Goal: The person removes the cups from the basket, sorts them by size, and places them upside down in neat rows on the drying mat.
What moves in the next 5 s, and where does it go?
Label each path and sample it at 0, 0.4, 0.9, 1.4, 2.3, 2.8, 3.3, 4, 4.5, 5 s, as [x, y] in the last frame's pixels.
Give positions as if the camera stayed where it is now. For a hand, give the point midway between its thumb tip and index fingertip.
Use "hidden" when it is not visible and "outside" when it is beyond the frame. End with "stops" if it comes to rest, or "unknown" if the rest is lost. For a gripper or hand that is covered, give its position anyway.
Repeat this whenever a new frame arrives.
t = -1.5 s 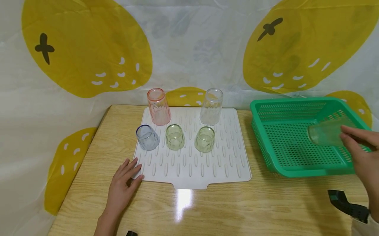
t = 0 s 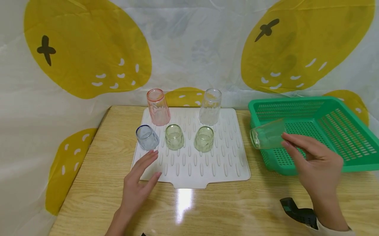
small translucent green cup: [268, 135] [248, 141] [223, 152] [210, 157] [197, 161] [197, 161] [197, 161] [199, 170] [199, 170] [213, 163]
left hand: [162, 164] [176, 170] [190, 170] [198, 166] [199, 163] [198, 165] [194, 164] [198, 169] [199, 170] [183, 169]
right hand: [290, 141] [268, 149] [241, 160] [228, 165] [214, 167] [214, 167] [215, 165] [200, 179] [200, 180] [216, 168]

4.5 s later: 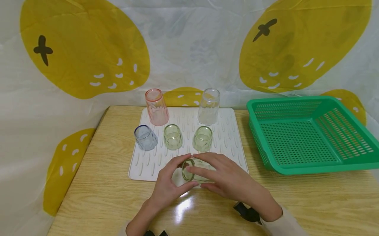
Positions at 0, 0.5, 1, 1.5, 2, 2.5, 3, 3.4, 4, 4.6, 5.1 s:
small translucent green cup: [198, 170] [212, 163] [225, 148] [233, 137] [234, 130] [231, 129] [228, 135] [228, 136] stops
left hand: [198, 170] [181, 169] [158, 166] [146, 167] stops
right hand: [198, 181] [214, 168] [232, 155] [243, 142] [242, 134] [237, 131] [234, 136] [233, 138] stops

